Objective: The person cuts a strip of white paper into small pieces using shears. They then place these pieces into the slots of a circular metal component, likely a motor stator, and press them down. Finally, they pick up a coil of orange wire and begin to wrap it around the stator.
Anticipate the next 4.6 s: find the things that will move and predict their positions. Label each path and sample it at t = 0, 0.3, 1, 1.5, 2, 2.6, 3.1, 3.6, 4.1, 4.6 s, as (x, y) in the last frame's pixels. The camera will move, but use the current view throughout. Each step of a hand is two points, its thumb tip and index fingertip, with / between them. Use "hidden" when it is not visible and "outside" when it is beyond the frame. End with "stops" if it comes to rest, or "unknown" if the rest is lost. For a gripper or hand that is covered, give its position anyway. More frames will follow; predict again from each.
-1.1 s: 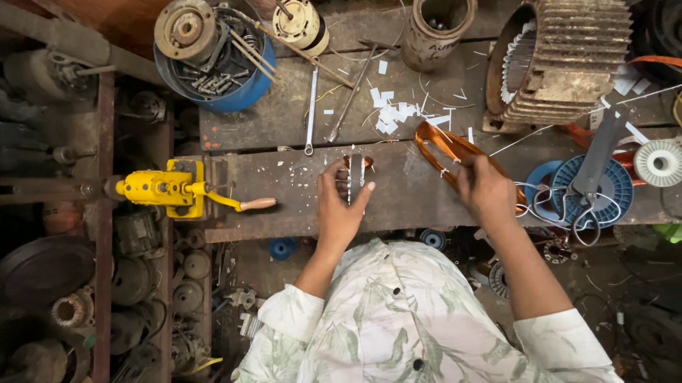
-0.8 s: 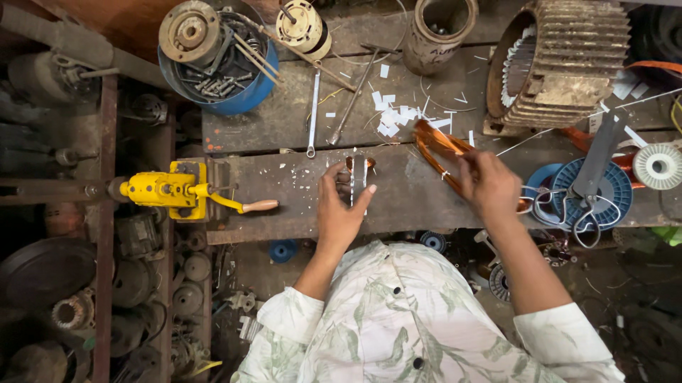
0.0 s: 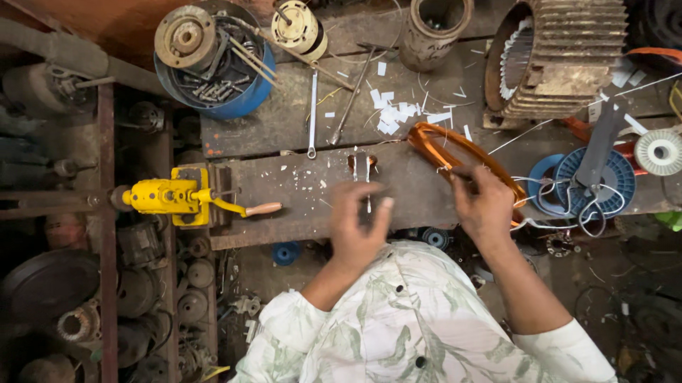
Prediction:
orange copper wire coil: (465, 172) (447, 178) (446, 166) (421, 179) (407, 182) (422, 204) (427, 206) (413, 187) (400, 207) (419, 213)
bundle of orange copper wire coils: (467, 172) (455, 173) (456, 159) stops
left hand: (390, 201)/(376, 185) (427, 178)/(443, 176) (436, 190)/(456, 187) (399, 186)/(421, 188) (388, 202)/(412, 201) (381, 209)/(395, 205) (379, 209)/(391, 205) (330, 217)/(336, 195) (325, 207)/(334, 195) (345, 206)/(353, 197)
right hand: (456, 176)/(461, 172) (435, 195)/(437, 187) (453, 240)/(439, 213) (472, 200)/(480, 185) (454, 155)/(469, 129) (474, 173)/(477, 151) (466, 172)/(478, 151) (486, 153)/(488, 130) (409, 238)/(402, 220) (399, 256)/(395, 236)

